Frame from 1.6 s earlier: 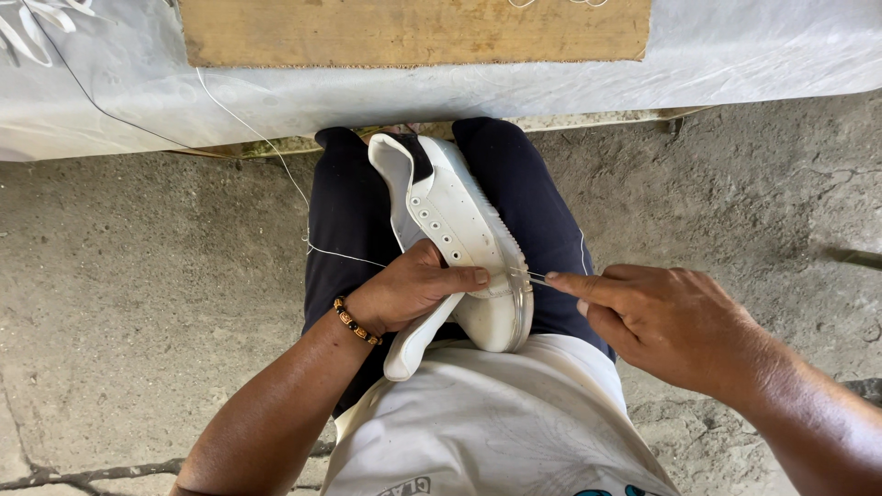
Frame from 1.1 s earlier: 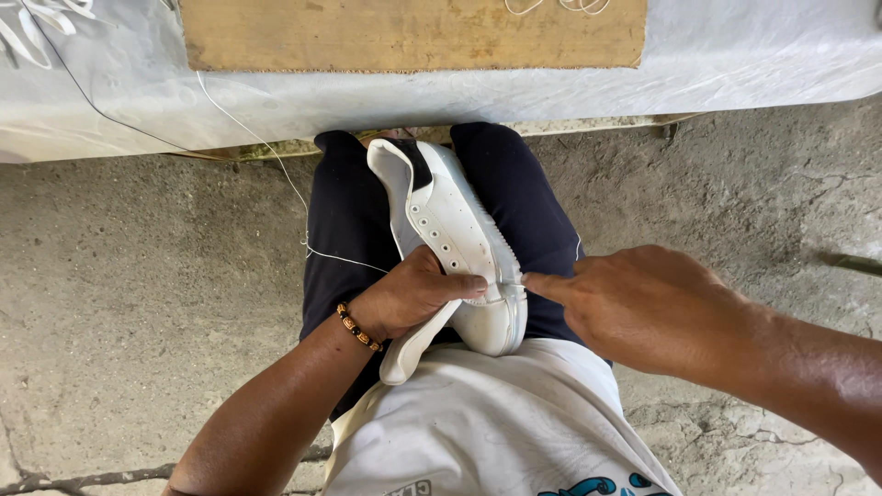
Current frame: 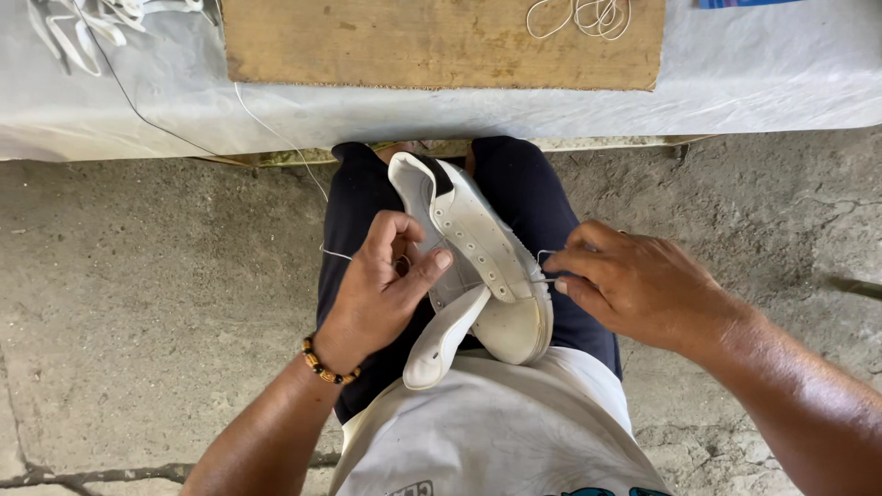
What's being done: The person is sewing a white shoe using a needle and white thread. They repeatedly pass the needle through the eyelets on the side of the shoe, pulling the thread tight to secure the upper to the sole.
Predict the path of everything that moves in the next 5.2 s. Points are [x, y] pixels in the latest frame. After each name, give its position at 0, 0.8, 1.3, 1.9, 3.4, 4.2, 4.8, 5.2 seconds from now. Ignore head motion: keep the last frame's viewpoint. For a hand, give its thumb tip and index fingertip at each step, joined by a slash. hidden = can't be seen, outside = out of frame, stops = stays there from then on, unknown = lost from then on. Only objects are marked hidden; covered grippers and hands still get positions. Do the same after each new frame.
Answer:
stitching awl with wooden handle: [554, 280] [536, 284] [534, 289] [556, 295] [665, 263] [612, 303] [544, 277] [597, 259]
white sewing thread: [339, 255] [348, 249] [359, 242] [366, 235] [433, 270] [361, 250] [332, 235] [417, 264]
left hand: [445, 256]/[419, 239] [466, 281]/[469, 276] [501, 291]/[515, 283] [496, 276]/[500, 279] [407, 253]/[383, 277] [465, 284]/[463, 285] [432, 256]/[396, 265] [413, 235]/[409, 240]
right hand: [562, 282]/[551, 269] [549, 285]/[546, 283] [552, 293]/[548, 288] [542, 303]/[549, 311] [684, 230]/[655, 236] [614, 275]/[628, 314] [510, 307]/[553, 296] [578, 263]/[567, 258]

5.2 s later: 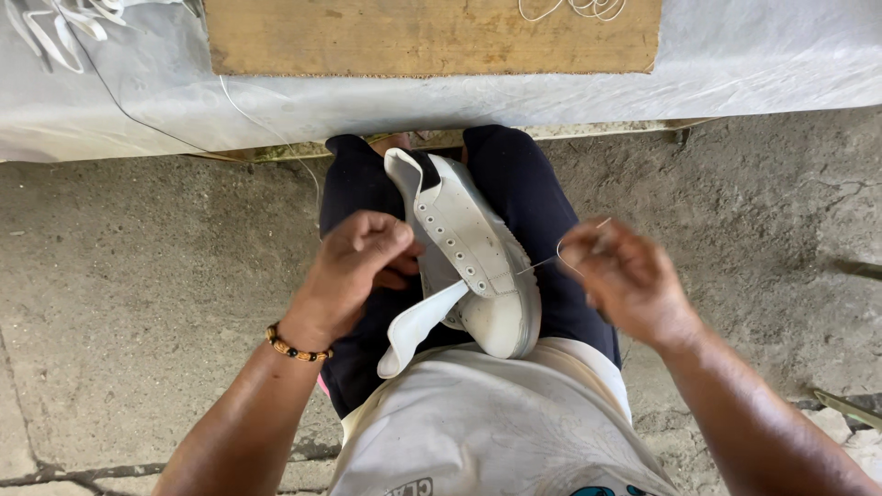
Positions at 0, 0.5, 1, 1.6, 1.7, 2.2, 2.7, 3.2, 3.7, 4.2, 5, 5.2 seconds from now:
white sneaker: [471, 254] [466, 242] [475, 243] [474, 244] [473, 245] [462, 243] [458, 245] [458, 244] [473, 239] [481, 249] [488, 251] [490, 250]
stitching awl with wooden handle: [595, 248] [587, 248] [582, 298] [577, 293] [561, 287] [526, 282] [535, 279] [545, 276] [555, 272] [573, 269] [547, 275] [560, 272]
white sewing thread: [413, 256] [355, 259] [357, 253] [357, 253] [357, 253] [357, 253] [357, 253] [357, 253] [357, 253] [410, 261] [375, 246] [371, 247]
left hand: [406, 227]/[404, 232] [515, 283]/[517, 281] [511, 285]/[524, 275] [511, 288]/[521, 274] [511, 290]/[521, 273] [497, 294]/[515, 278] [474, 295]/[481, 279] [471, 291]/[478, 276] [490, 256]/[497, 255] [389, 267]/[394, 263] [491, 281]/[494, 276] [499, 283]/[503, 278]
right hand: [575, 253]/[564, 248] [596, 275]/[574, 246] [596, 314]/[564, 283] [603, 307]/[562, 281] [603, 308]/[562, 282] [564, 300]/[529, 290] [548, 302]/[518, 285] [554, 306]/[517, 287] [577, 266]/[549, 263] [580, 274]/[567, 265] [559, 281]/[546, 269] [557, 279]/[547, 274]

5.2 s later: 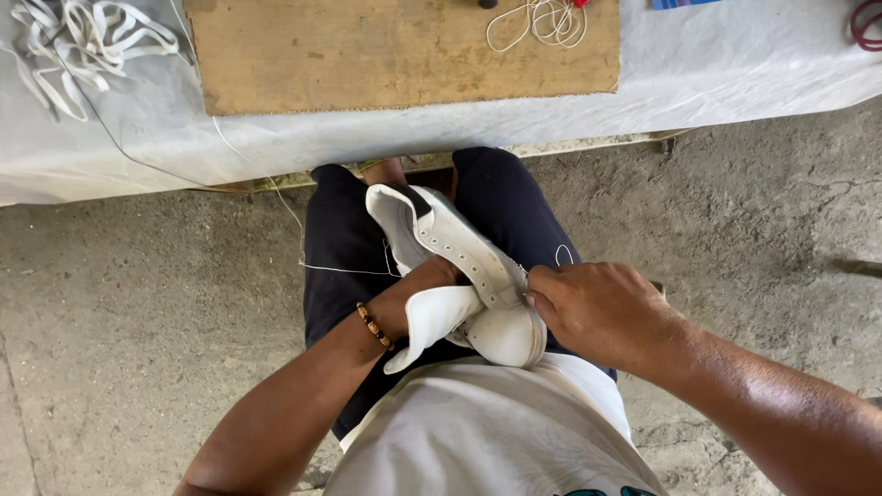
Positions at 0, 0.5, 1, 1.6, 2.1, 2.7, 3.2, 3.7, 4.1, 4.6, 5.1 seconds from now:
stitching awl with wooden handle: [542, 288] [574, 278] [588, 287] [551, 285] [561, 289] [565, 296] [570, 286] [694, 273] [565, 258] [616, 308] [540, 285]
white sewing thread: [358, 271] [362, 270] [361, 268] [337, 235] [335, 237] [335, 243] [336, 243] [335, 247] [431, 286] [364, 275] [327, 256]
left hand: [483, 301]/[487, 296] [487, 291]/[489, 287] [478, 295]/[460, 301] [398, 253]/[379, 272] [399, 261]/[375, 285] [408, 266]/[384, 290] [414, 267]/[397, 284] [409, 265]/[397, 281] [384, 283]/[370, 310] [454, 299]/[457, 300] [429, 277]/[393, 286]
right hand: [539, 294]/[530, 291] [530, 287]/[592, 285] [552, 313]/[572, 308] [557, 284]/[547, 281] [574, 294]/[556, 281] [579, 300]/[561, 291] [578, 290]/[565, 277] [751, 235]/[674, 201] [563, 280]/[542, 254] [619, 267]/[609, 305] [510, 314]/[550, 305]

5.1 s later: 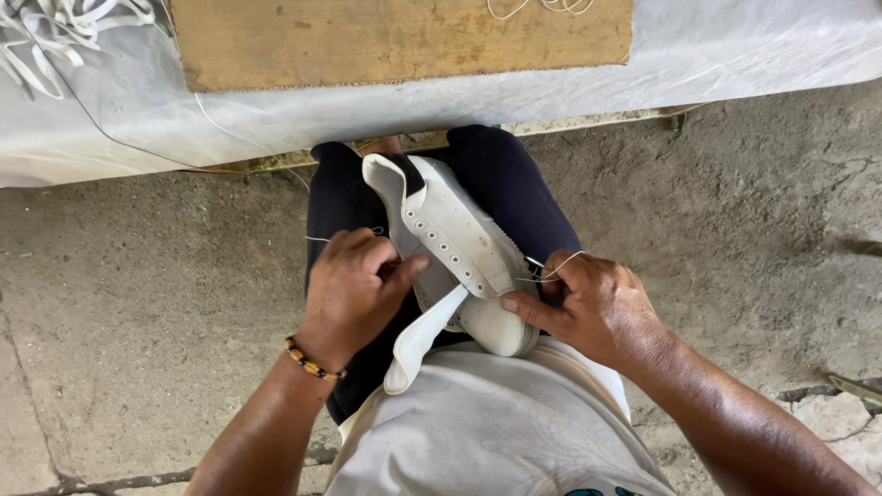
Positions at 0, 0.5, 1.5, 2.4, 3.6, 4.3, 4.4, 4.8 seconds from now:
stitching awl with wooden handle: [542, 269] [606, 249] [573, 305] [529, 300] [558, 275] [537, 273] [532, 278] [565, 277]
white sewing thread: [320, 240] [331, 262] [344, 268] [350, 265] [412, 257] [356, 240] [361, 241] [368, 236]
left hand: [425, 262]/[389, 271] [418, 238]/[418, 249] [503, 292]/[516, 270] [490, 299]/[500, 274] [395, 265]/[398, 252] [485, 262]/[483, 260] [493, 252]/[493, 253] [486, 264]/[493, 265]
right hand: [510, 299]/[552, 290] [599, 223]/[582, 208] [584, 321]/[553, 291] [544, 310]/[511, 297] [577, 280]/[544, 269] [553, 274]/[541, 272] [545, 284]/[543, 282] [541, 277]/[579, 290]

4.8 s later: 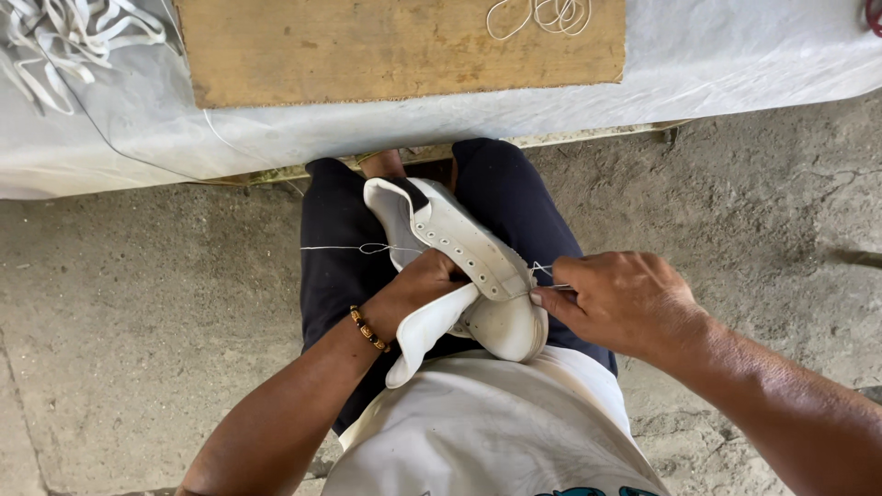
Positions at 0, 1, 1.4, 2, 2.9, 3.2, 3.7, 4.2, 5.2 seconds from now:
stitching awl with wooden handle: [562, 288] [557, 289] [557, 287] [574, 305] [571, 299] [566, 299] [694, 248] [550, 264] [588, 262]
white sewing thread: [369, 248] [377, 231] [322, 208] [320, 210] [346, 238] [347, 238] [423, 272] [367, 227] [367, 236]
left hand: [486, 276]/[492, 277] [360, 229]/[347, 249] [375, 242]/[356, 264] [380, 241]/[360, 263] [421, 274]/[418, 265] [428, 277]/[419, 279] [414, 274]/[407, 273] [424, 292]/[429, 282] [378, 257]/[349, 240]
right hand: [539, 288]/[577, 301] [559, 298]/[542, 287] [575, 287]/[550, 279] [543, 322]/[527, 273] [588, 305]/[564, 290] [580, 305]/[556, 291] [714, 213]/[697, 186] [544, 288]/[544, 293] [563, 271]/[557, 272]

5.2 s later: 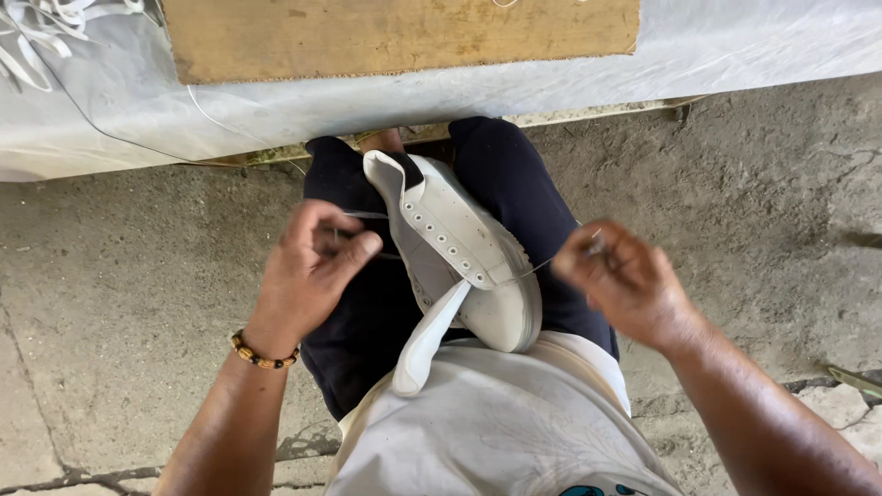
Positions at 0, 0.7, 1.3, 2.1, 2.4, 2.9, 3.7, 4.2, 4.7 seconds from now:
stitching awl with wooden handle: [595, 245] [590, 299] [585, 310] [531, 285] [537, 279] [570, 272] [548, 275] stops
white sewing thread: [365, 216] [350, 182] [344, 186] [344, 186] [344, 186] [307, 187] [431, 261] [347, 243] [362, 240]
left hand: [375, 239]/[346, 221] [482, 271]/[489, 256] [509, 297]/[520, 276] [509, 298]/[511, 264] [510, 285]/[520, 271] [404, 206]/[378, 206] [412, 254]/[420, 254] [479, 270]/[473, 277] [500, 269]/[501, 272]
right hand: [569, 254]/[563, 255] [592, 323]/[560, 278] [599, 324]/[561, 293] [575, 304]/[531, 288] [586, 295]/[540, 281] [606, 281]/[561, 267] [557, 276]/[558, 281] [557, 278]/[571, 284] [560, 286]/[556, 283]

